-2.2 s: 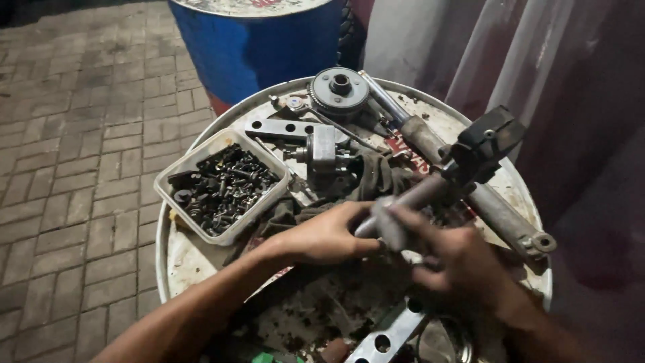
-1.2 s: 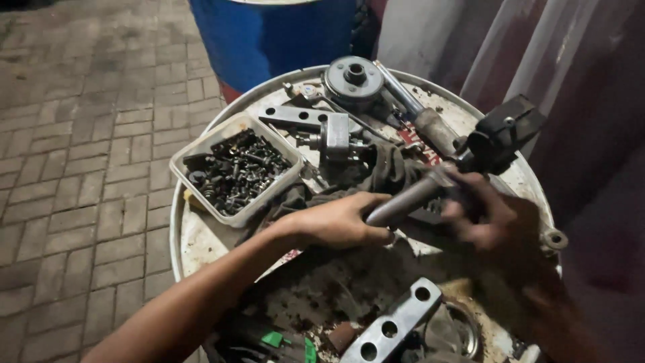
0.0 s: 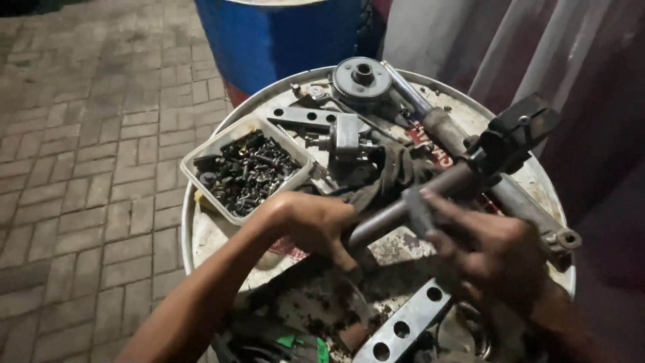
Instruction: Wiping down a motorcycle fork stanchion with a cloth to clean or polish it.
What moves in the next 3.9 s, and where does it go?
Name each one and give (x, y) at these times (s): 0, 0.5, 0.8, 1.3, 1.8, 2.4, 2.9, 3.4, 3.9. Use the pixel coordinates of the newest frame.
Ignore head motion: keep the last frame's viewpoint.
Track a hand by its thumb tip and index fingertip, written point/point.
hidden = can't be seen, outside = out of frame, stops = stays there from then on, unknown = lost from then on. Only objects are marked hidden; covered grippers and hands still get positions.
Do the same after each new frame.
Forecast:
metal fork tube with black clamp: (428, 196) (416, 197) (419, 198) (417, 195) (413, 197) (414, 198) (418, 192) stops
small gray abrasive cloth: (419, 213) (380, 227) (407, 208) (355, 244) (434, 219) (438, 221) (430, 232) (442, 211) (434, 231)
left hand: (350, 272)/(344, 246) (352, 278)/(330, 252) (349, 277)/(343, 252) (341, 272)/(357, 239) (348, 280)/(349, 243) (349, 281)/(360, 240) (407, 233)/(401, 190) (420, 227)/(409, 239) (419, 228)/(419, 239)
right hand: (422, 244)/(422, 200) (383, 261)/(388, 206) (394, 249)/(397, 196) (362, 297)/(367, 228) (413, 229)/(423, 204) (456, 222)/(462, 198) (466, 218)/(472, 213) (451, 223)/(461, 177) (438, 235)/(435, 227)

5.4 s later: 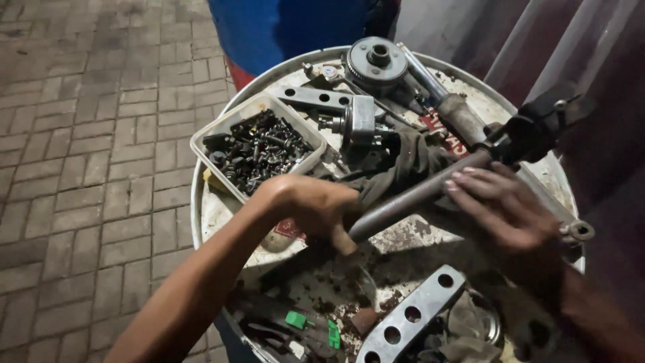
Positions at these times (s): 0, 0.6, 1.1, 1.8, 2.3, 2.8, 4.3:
metal fork tube with black clamp: (425, 191) (430, 187) (425, 189) (426, 189) (432, 191) (422, 197) (441, 182)
left hand: (349, 257)/(339, 242) (352, 258)/(326, 227) (353, 256)/(325, 232) (352, 253)/(327, 229) (352, 254)/(374, 217) (354, 258)/(356, 233) (391, 249)/(381, 214)
right hand: (450, 216)/(440, 195) (397, 241)/(377, 221) (406, 236)/(394, 210) (380, 238)/(356, 220) (378, 252)/(372, 217) (432, 239)/(422, 198) (375, 246)/(374, 223)

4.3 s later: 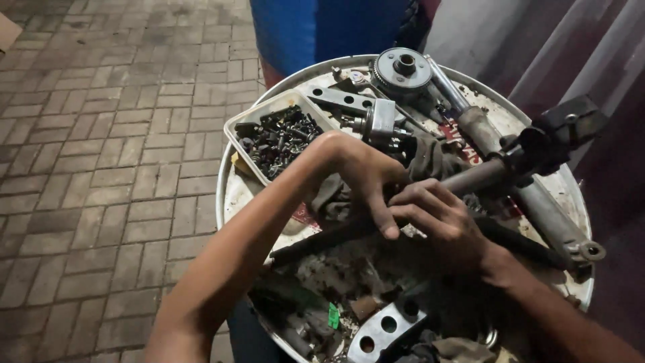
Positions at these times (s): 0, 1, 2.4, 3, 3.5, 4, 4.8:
metal fork tube with black clamp: (453, 185) (465, 184) (448, 190) (441, 193) (439, 188) (445, 190) (437, 191)
small gray abrasive cloth: hidden hidden hidden (386, 251) (376, 217) (404, 215) (449, 212)
left hand: (400, 240)/(394, 211) (447, 178)/(457, 194) (368, 224)/(358, 227) (359, 241)/(357, 239) (353, 239)/(355, 236) (359, 241)/(359, 238) (358, 237)/(354, 232)
right hand: (384, 237)/(386, 216) (423, 217)/(427, 209) (434, 229)/(430, 205) (408, 266)/(410, 263) (391, 246)/(387, 239) (400, 242)/(383, 235) (441, 210)/(449, 204)

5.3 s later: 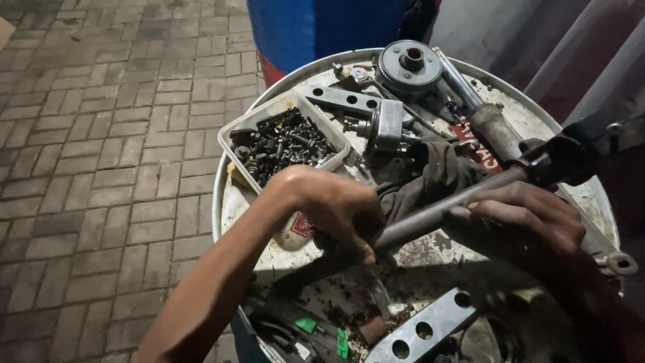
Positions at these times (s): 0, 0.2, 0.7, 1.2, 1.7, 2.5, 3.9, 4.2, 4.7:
right hand: (452, 232)/(465, 211) (446, 218)/(456, 206) (458, 237)/(450, 221) (448, 242)/(437, 224) (419, 251)/(406, 236) (460, 253)/(441, 233) (493, 248)/(466, 225) (441, 265)/(411, 245) (455, 273)/(431, 242)

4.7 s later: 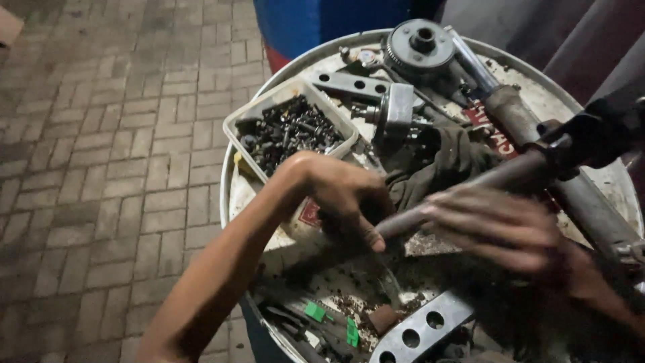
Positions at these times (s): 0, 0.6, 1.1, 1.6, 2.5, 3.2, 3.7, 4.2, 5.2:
small gray abrasive cloth: hidden hidden (478, 200) hidden hidden (475, 200) (425, 244) (428, 244) (487, 228)
right hand: (465, 262)/(440, 231) (500, 231)/(490, 206) (474, 238)/(475, 206) (466, 236)/(455, 220) (444, 243)/(427, 228) (467, 232)/(466, 212) (437, 236)/(435, 229) (440, 246)/(436, 232) (430, 237)/(424, 234)

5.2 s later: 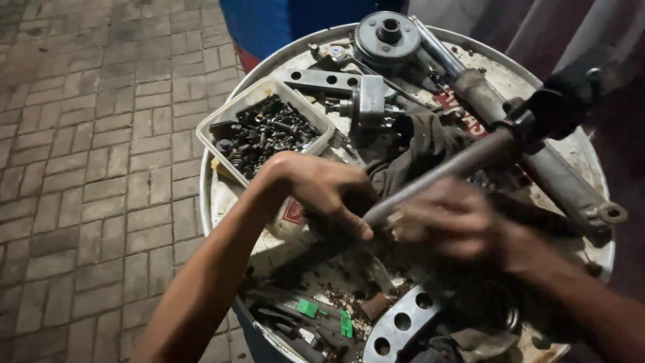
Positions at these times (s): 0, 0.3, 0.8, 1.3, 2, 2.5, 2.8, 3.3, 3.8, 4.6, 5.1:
small gray abrasive cloth: (467, 204) (486, 196) (492, 268) (488, 278) (515, 260) (528, 274) (523, 268) (509, 262) (473, 178) (466, 180) (407, 222)
left hand: (367, 240)/(359, 235) (371, 240)/(359, 235) (368, 235)/(356, 231) (390, 234)/(356, 226) (395, 237)/(366, 227) (392, 230)/(367, 223) (397, 230)/(381, 216) (369, 247)/(368, 225) (375, 252)/(377, 229) (374, 253)/(365, 226) (370, 249)/(370, 228)
right hand: (414, 217)/(408, 214) (502, 220)/(490, 201) (511, 266)/(497, 262) (512, 275)/(495, 265) (532, 262)/(535, 247) (564, 288)/(529, 267) (530, 282)/(543, 257) (525, 286)/(527, 266) (486, 212)/(474, 194) (471, 218)/(458, 195) (435, 240)/(415, 221)

